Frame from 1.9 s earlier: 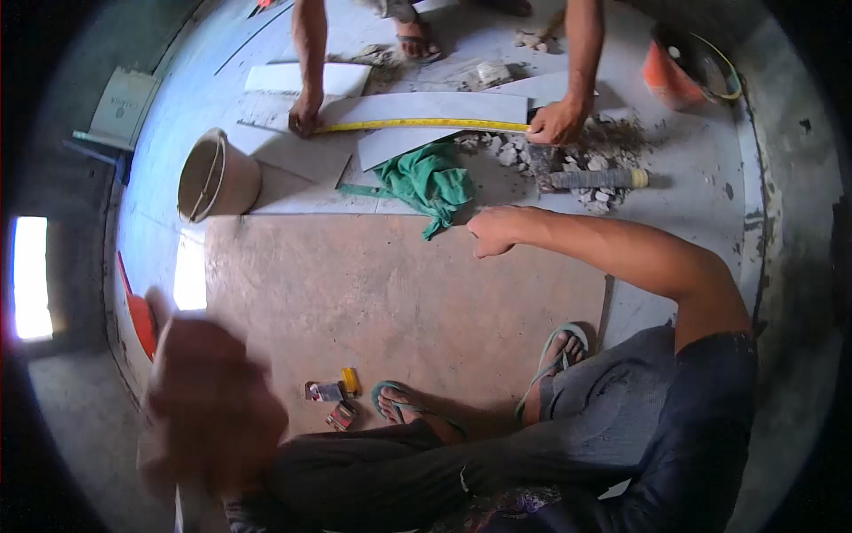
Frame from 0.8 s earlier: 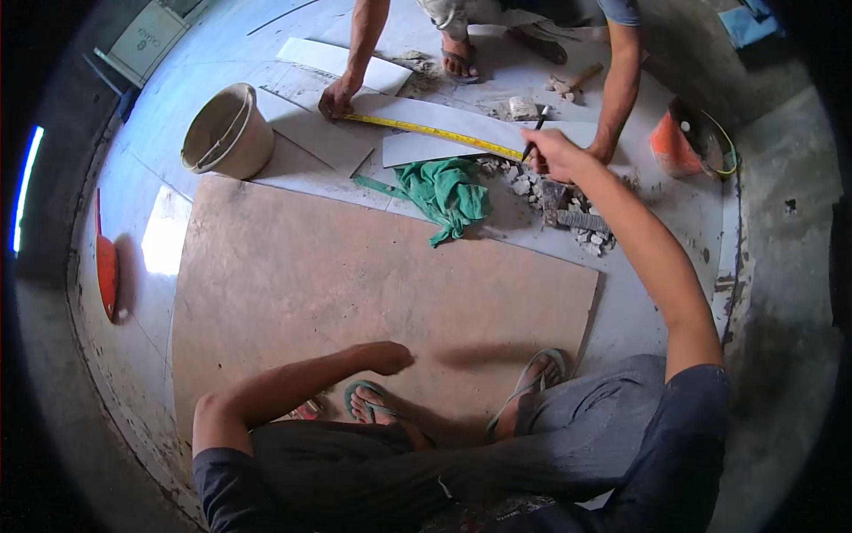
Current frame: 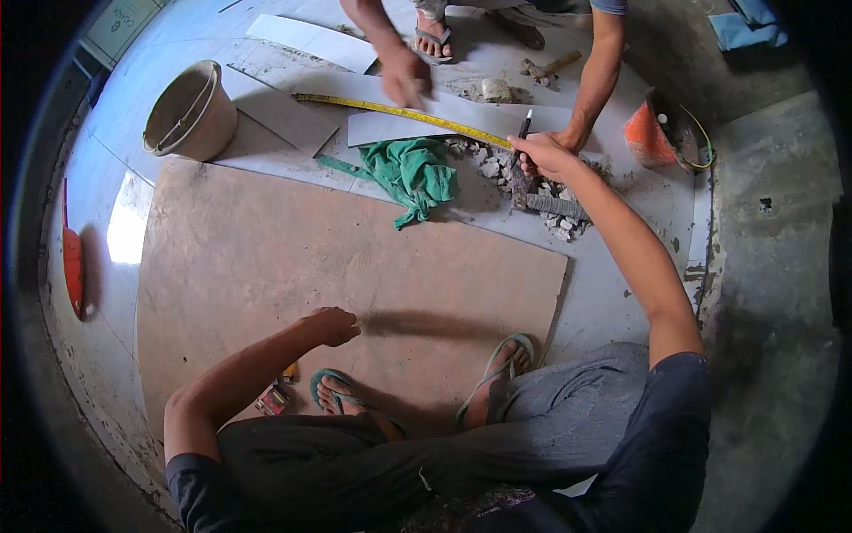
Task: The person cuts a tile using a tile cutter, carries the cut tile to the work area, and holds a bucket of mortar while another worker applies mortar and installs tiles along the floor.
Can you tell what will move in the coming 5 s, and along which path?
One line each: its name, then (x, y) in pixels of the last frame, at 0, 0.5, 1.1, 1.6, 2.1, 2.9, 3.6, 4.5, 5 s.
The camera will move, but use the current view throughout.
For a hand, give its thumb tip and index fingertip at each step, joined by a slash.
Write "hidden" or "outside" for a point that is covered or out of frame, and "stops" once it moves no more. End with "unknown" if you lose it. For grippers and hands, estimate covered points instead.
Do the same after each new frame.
black marker pen: (519, 140) (515, 131) (380, 87) (265, 73) stops
small white marker cap: (358, 324) (338, 319) stops
left hand: (357, 332)/(347, 329) (340, 324)/(327, 321) (342, 328)/(337, 323) stops
right hand: (510, 139)/(518, 152) (501, 141)/(514, 150) (486, 291)/(490, 275) (488, 262)/(493, 246) (486, 272)/(489, 256) stops

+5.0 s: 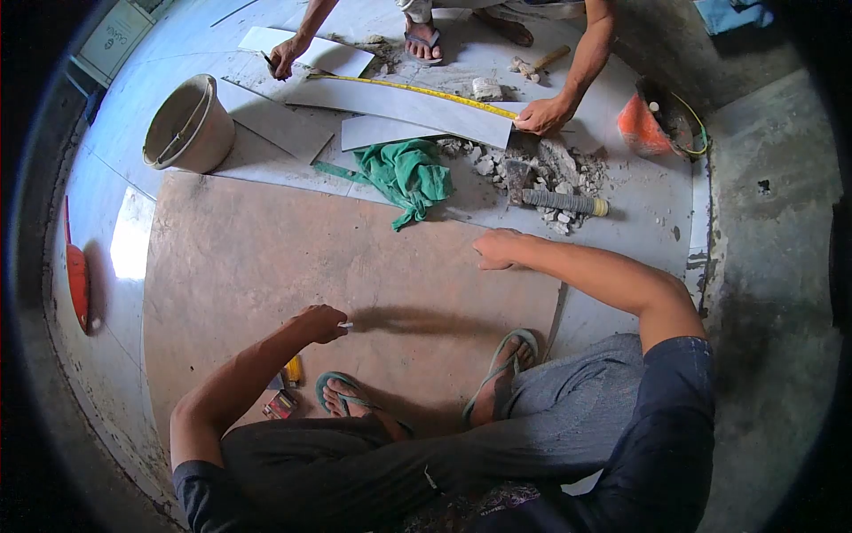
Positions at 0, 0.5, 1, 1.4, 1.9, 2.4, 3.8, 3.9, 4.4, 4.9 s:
long pale grey tile strip: (399, 104) (399, 104) (399, 104) (399, 104) (399, 104) (399, 104) (368, 102) (368, 102) (357, 150) (301, 239)
small white marker cap: (345, 324) (345, 325) (345, 324) (344, 324) (346, 324) (345, 324) (342, 315) (369, 300) hidden hidden
left hand: (347, 334)/(341, 325) (347, 335)/(341, 325) (346, 333)/(342, 325) (346, 333)/(341, 323) (346, 333)/(341, 325) (346, 335)/(340, 327) (346, 323)/(349, 330) (369, 305)/(370, 315) (490, 150)/(483, 145) (320, 144)/(358, 141)
right hand: (486, 265)/(488, 254) (485, 266)/(487, 254) (483, 266)/(486, 253) (484, 267)/(487, 253) (482, 267)/(487, 253) (482, 268)/(486, 253) (457, 143)/(463, 94) (448, 145)/(459, 96) (486, 235)/(506, 140) (474, 293)/(465, 186)

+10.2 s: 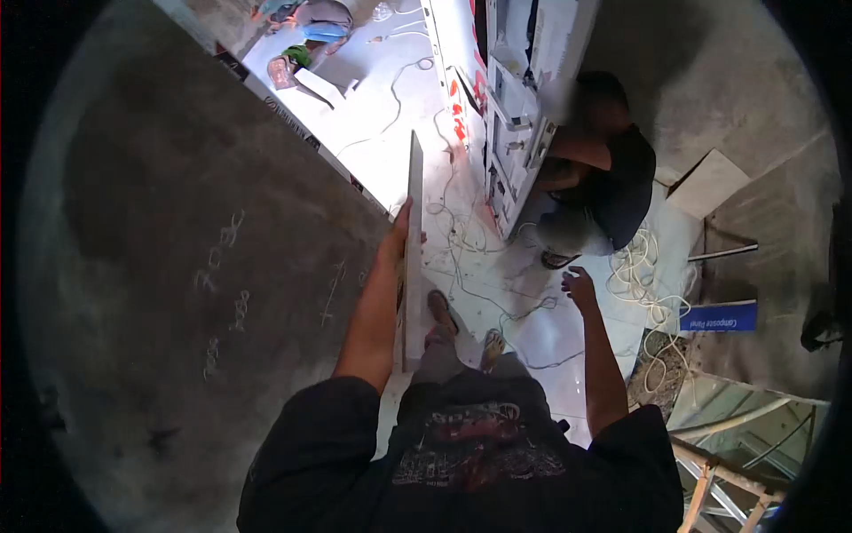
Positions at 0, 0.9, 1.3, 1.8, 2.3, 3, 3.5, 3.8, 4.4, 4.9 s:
long pale grey tile strip: (414, 247) (395, 106) (370, 90) (305, 83) (251, 105) (189, 133) (175, 167) (178, 192) (209, 218) (212, 213)
left hand: (406, 199)/(422, 215) (376, 66)/(388, 86) (360, 67)/(374, 80) (288, 73)/(303, 80) (242, 103)/(256, 103) (180, 139)/(193, 130) (178, 162)/(168, 174) (179, 189)/(172, 197) (210, 220)/(205, 221) (214, 217)/(208, 217)
right hand: (565, 273)/(567, 269) (567, 220)/(567, 223) (507, 148)/(508, 152) (448, 69)/(451, 73) (377, 63)/(377, 65) (185, 129)/(191, 140) (174, 160)/(181, 166) (182, 188)/(187, 186) (213, 169)/(216, 166) (214, 183)/(211, 183)

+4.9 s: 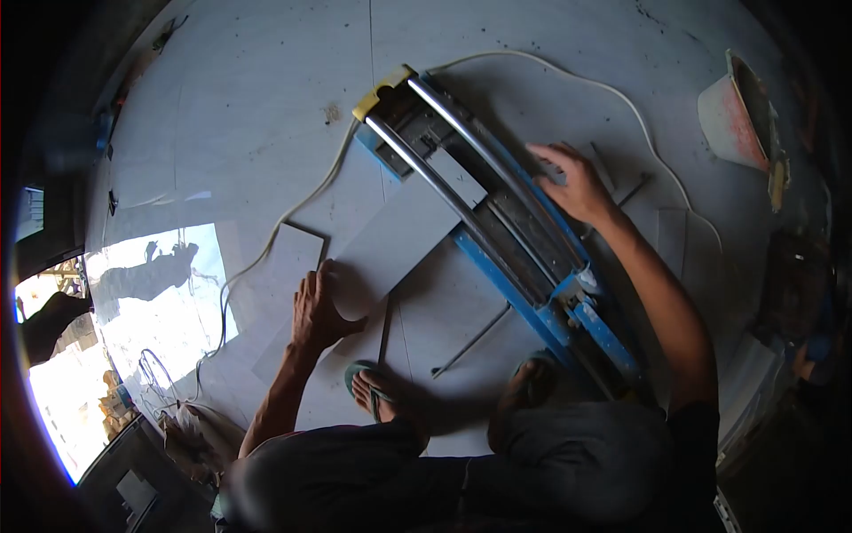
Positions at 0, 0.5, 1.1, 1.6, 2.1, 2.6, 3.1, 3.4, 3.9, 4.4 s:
long pale grey tile strip: (366, 264) (376, 247) (377, 244) (379, 242) (377, 245) (377, 243) (373, 243) (375, 242) (378, 240) (386, 240)
left hand: (357, 317)/(331, 264) (368, 299)/(340, 245) (368, 295)/(339, 241) (364, 289)/(340, 236) (366, 291)/(337, 240) (367, 291)/(338, 239) (369, 288)/(336, 237) (368, 292)/(351, 236) (371, 292)/(354, 237) (380, 290)/(360, 238)
right hand: (544, 175)/(536, 144) (501, 197)/(500, 164) (492, 188)/(486, 165) (492, 185)/(489, 161) unknown

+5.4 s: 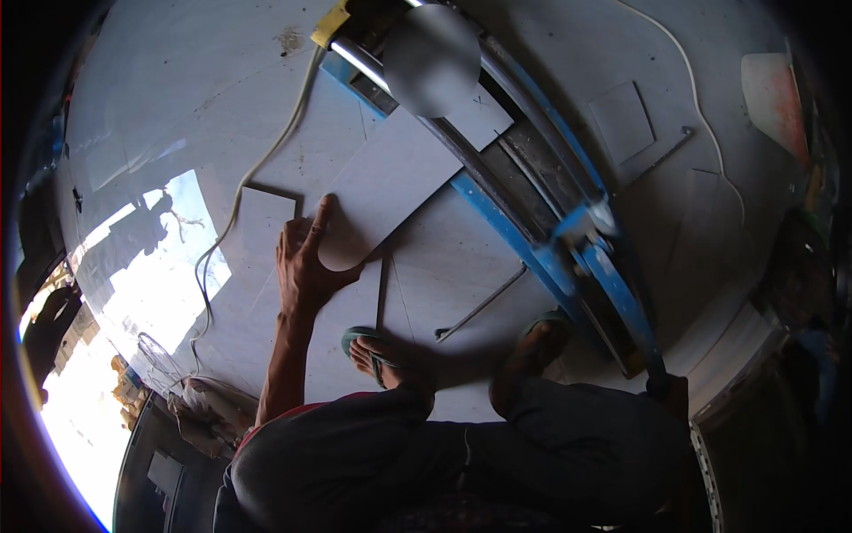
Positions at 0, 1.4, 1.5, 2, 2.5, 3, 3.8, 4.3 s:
long pale grey tile strip: (369, 200) (373, 190) (372, 192) (373, 190) (355, 199) (352, 207) (347, 227) (313, 296)
blue tile cutter lever handle: (616, 293) (581, 247) (578, 246) (585, 239) (555, 126) (557, 104) (561, 108) (641, 347)
left hand: (357, 258)/(331, 198) (344, 259)/(324, 192) (344, 260)/(325, 192) (340, 257)/(319, 190) (332, 263)/(309, 197) (334, 271)/(314, 204) (338, 283)/(312, 219) (321, 359)/(288, 302)
right hand: (639, 392)/(652, 386) (630, 359)/(638, 345) (629, 361)/(636, 348) (633, 361)/(638, 349) (606, 289)/(622, 311) (643, 283)/(643, 375) (651, 314)/(647, 387) (726, 398)/(714, 382)

